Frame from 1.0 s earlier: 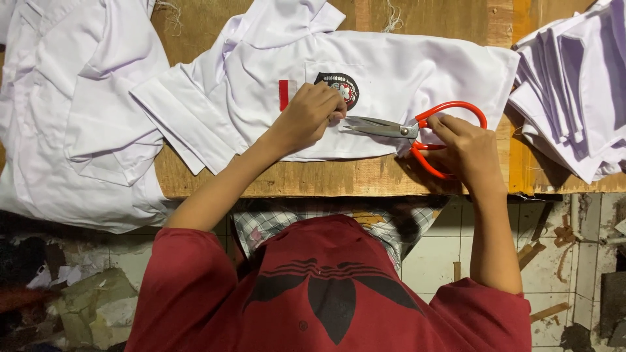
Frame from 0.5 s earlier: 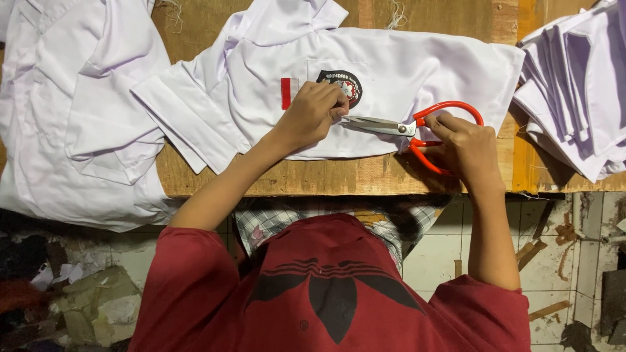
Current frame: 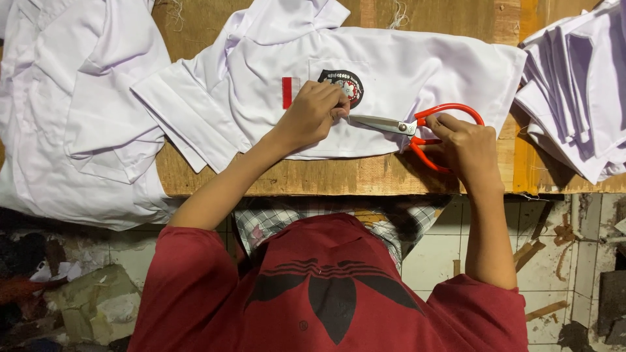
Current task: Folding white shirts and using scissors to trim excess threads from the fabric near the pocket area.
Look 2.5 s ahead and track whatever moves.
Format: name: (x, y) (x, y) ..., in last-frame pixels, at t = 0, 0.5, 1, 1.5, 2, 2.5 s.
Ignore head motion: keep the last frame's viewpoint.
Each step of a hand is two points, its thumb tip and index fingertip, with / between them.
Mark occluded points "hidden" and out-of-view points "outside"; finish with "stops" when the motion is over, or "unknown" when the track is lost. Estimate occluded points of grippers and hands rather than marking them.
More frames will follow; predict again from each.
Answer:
red-handled scissors: (413, 129) (429, 124) (421, 110) (418, 118) (432, 113) (418, 129)
left hand: (350, 110)/(341, 111) (345, 139)/(339, 139) (341, 132)/(338, 127) (346, 120)/(338, 120) (349, 113)/(338, 107) (348, 119)/(339, 112)
right hand: (421, 147)/(425, 121) (424, 141)/(438, 124) (414, 124)/(427, 108) (415, 131)/(429, 115) (427, 135)/(444, 109) (424, 148)/(435, 117)

